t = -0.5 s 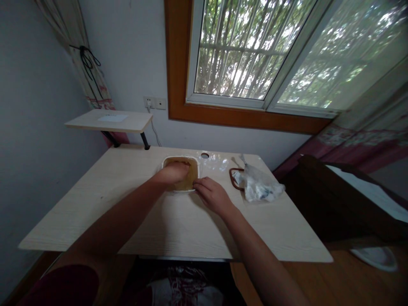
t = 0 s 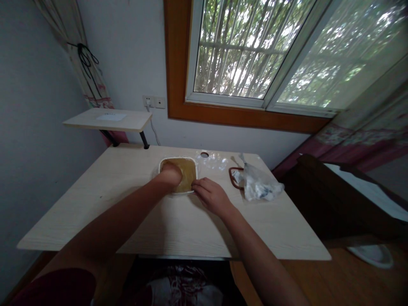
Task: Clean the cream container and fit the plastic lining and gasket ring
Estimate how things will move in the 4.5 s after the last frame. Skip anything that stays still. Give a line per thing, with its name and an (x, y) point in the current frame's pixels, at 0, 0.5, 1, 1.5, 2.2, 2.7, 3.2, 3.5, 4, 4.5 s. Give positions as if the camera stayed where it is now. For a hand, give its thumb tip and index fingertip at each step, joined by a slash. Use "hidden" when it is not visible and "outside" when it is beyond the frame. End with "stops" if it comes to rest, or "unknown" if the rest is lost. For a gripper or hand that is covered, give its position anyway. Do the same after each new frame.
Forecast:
cream square container: (178, 175) (185, 172) (189, 171) (187, 171) (193, 172) (199, 177) (203, 184) (202, 183) (194, 177) (181, 173)
clear plastic lining: (178, 175) (185, 172) (188, 172) (186, 172) (192, 173) (198, 177) (202, 184) (200, 183) (192, 177) (181, 174)
right hand: (196, 192)/(189, 189) (199, 189)/(193, 186) (203, 187)/(196, 185) (201, 188)/(196, 186) (200, 183)/(191, 172) unknown

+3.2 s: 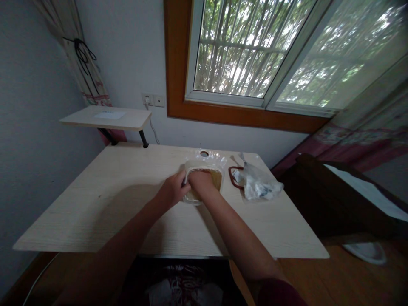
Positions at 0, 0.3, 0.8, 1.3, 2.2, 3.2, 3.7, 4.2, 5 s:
cream square container: (203, 184) (202, 182) (194, 176) (182, 172) (174, 176) stops
clear plastic lining: (202, 183) (201, 182) (193, 176) (181, 173) (174, 176) stops
left hand: (187, 185)/(187, 183) (186, 183)/(185, 183) (179, 175)/(174, 177) (168, 171)/(161, 173) unknown
right hand: (190, 178)/(189, 175) (189, 178)/(187, 176) (198, 185)/(187, 180) (197, 193)/(190, 188) (190, 194)/(186, 191) stops

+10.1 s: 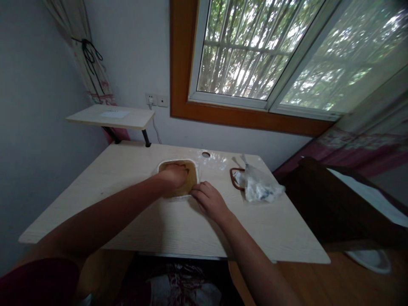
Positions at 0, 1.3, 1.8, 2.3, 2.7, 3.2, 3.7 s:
cream square container: (177, 178) (178, 178) (179, 178) (182, 176) (183, 174) (182, 175) (186, 176)
left hand: (184, 179)/(186, 177) (185, 179)/(186, 176) (181, 189)/(179, 188) (185, 192)/(177, 194) (160, 174)/(166, 170) (165, 172)/(161, 168) (170, 173)/(165, 175)

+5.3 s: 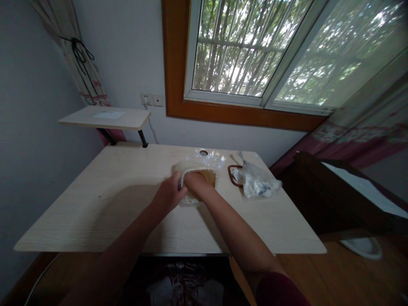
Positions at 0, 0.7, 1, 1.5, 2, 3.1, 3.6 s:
cream square container: (198, 185) (192, 180) (189, 177) (188, 175) (183, 172) stops
clear plastic lining: (197, 184) (191, 180) (188, 177) (187, 175) (183, 173) stops
left hand: (183, 186)/(182, 184) (176, 180)/(175, 179) (173, 176)/(170, 176) (172, 175)/(169, 174) (168, 172)/(163, 172) (176, 188)/(173, 190) (180, 186)/(179, 186)

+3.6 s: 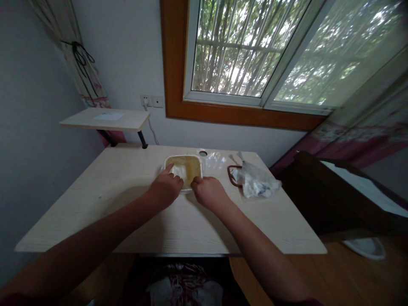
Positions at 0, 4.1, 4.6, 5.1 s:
cream square container: (183, 173) (172, 183) (173, 181) (181, 175)
clear plastic lining: (182, 173) (172, 183) (173, 181) (181, 175)
right hand: (197, 189)/(196, 190) (188, 201)/(188, 201) (189, 199)/(189, 200) (194, 194)/(193, 194)

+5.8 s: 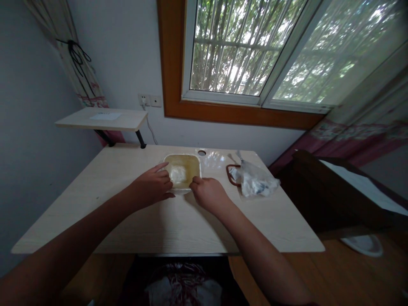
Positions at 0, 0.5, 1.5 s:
left hand: (174, 195)/(169, 190) (167, 183)/(170, 174) (169, 181)/(162, 159)
right hand: (196, 190)/(195, 191) (196, 189)/(194, 190) (194, 182)/(191, 181)

